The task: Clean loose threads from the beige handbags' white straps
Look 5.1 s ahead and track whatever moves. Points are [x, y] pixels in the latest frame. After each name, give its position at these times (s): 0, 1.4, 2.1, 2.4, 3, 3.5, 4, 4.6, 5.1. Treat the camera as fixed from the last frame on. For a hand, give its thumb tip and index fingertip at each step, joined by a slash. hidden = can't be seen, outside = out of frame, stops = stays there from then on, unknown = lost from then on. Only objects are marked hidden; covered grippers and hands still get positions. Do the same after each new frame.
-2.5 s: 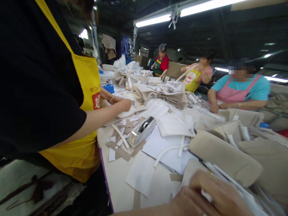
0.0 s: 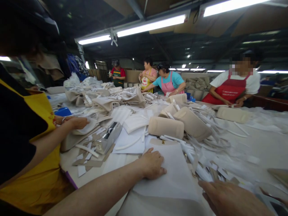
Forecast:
translucent white foam sheet: [166, 173] [166, 182] [165, 180] [164, 179] [162, 179] stops
left hand: [167, 172]/[164, 163] [162, 166]/[159, 157] [159, 170]/[159, 159] [159, 170]/[157, 160] [158, 169]/[158, 160] [158, 165]/[157, 159] [154, 164]/[154, 156] [155, 166]/[158, 151] [157, 165]/[159, 152]

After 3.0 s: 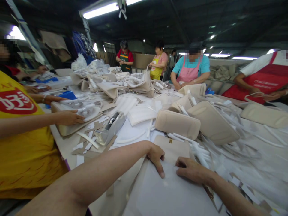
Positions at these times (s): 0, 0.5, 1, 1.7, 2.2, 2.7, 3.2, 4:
left hand: [164, 180]/[164, 163] [165, 177]/[163, 163] [159, 174]/[159, 159] [161, 176]/[165, 154] [163, 177]/[166, 154] [164, 174]/[167, 153] [166, 172]/[163, 162] [166, 173]/[165, 162]
right hand: [180, 172]/[179, 170] [178, 166]/[180, 171] [182, 161]/[185, 175] [184, 165]/[189, 179] unknown

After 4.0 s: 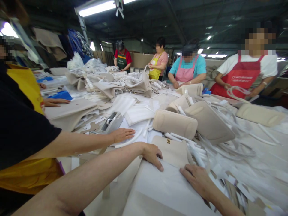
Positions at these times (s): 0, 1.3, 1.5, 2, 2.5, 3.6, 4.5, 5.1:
translucent white foam sheet: [166, 191] [168, 185] [168, 184] [170, 185] [171, 183] [165, 190] stops
left hand: [164, 173]/[163, 162] [170, 184]/[167, 179] [170, 187]/[167, 182] [167, 190]/[166, 187] [169, 189]/[166, 185] [164, 178]/[163, 165] [164, 177]/[155, 166] [160, 179]/[153, 164]
right hand: [182, 169]/[183, 176] [179, 164]/[177, 164] [180, 172]/[177, 175] [169, 156]/[169, 154] [171, 148]/[169, 147] [175, 167]/[174, 169] [178, 164]/[181, 175] [178, 173]/[182, 169]

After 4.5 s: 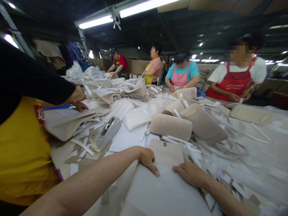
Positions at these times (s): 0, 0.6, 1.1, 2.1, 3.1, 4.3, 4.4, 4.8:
translucent white foam sheet: [163, 192] [163, 191] [164, 194] [169, 194] [161, 205] [170, 193] stops
left hand: [160, 178]/[152, 168] [157, 180]/[151, 166] [157, 180]/[152, 164] [169, 211]/[168, 177] [177, 208]/[167, 167] outside/[164, 173] outside/[164, 173] outside/[164, 173]
right hand: [174, 165]/[178, 176] [175, 174]/[179, 170] [181, 176]/[180, 170] [182, 166]/[181, 156] [167, 186]/[170, 172] [204, 153]/[199, 153] [203, 156]/[198, 156] [202, 146]/[202, 146]

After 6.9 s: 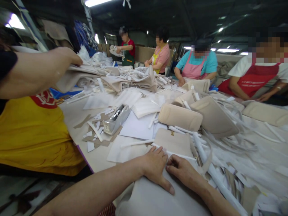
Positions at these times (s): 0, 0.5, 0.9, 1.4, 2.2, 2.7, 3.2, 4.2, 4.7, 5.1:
beige handbag with gold clasp: [167, 179] [167, 179] [167, 179] [167, 179] [167, 179] [171, 174] [169, 181] [157, 215] outside outside
left hand: [176, 197]/[170, 158] [173, 191]/[169, 159] [170, 191]/[169, 161] [170, 192]/[169, 161] [170, 192]/[169, 158] [169, 191]/[168, 158] [169, 193]/[169, 160] [166, 193]/[169, 156] outside/[160, 207] [161, 209]/[162, 185]
right hand: [169, 167]/[170, 167] [168, 168]/[169, 168] [167, 169]/[168, 170] [171, 171]/[166, 173] [181, 150]/[177, 149] [176, 134]/[177, 134] [170, 130]/[173, 133] [174, 170]/[171, 166] [171, 172]/[168, 168] [171, 171]/[167, 166]

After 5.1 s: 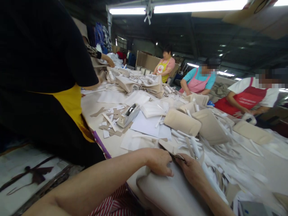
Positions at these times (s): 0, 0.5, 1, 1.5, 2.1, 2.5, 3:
beige handbag with gold clasp: [172, 183] [175, 186] [174, 185] [175, 186] [169, 185] [169, 182] [166, 179]
left hand: [174, 177]/[171, 165] [171, 169]/[169, 166] [168, 171]/[170, 169] [169, 173]/[171, 169] [165, 177]/[164, 177] [165, 178]/[162, 178] [159, 166]/[151, 148]
right hand: [177, 158]/[173, 156] [177, 158]/[172, 156] [177, 159]/[173, 158] [177, 160]/[172, 158] [173, 164]/[170, 162] [177, 172]/[169, 164] [175, 176]/[169, 167]

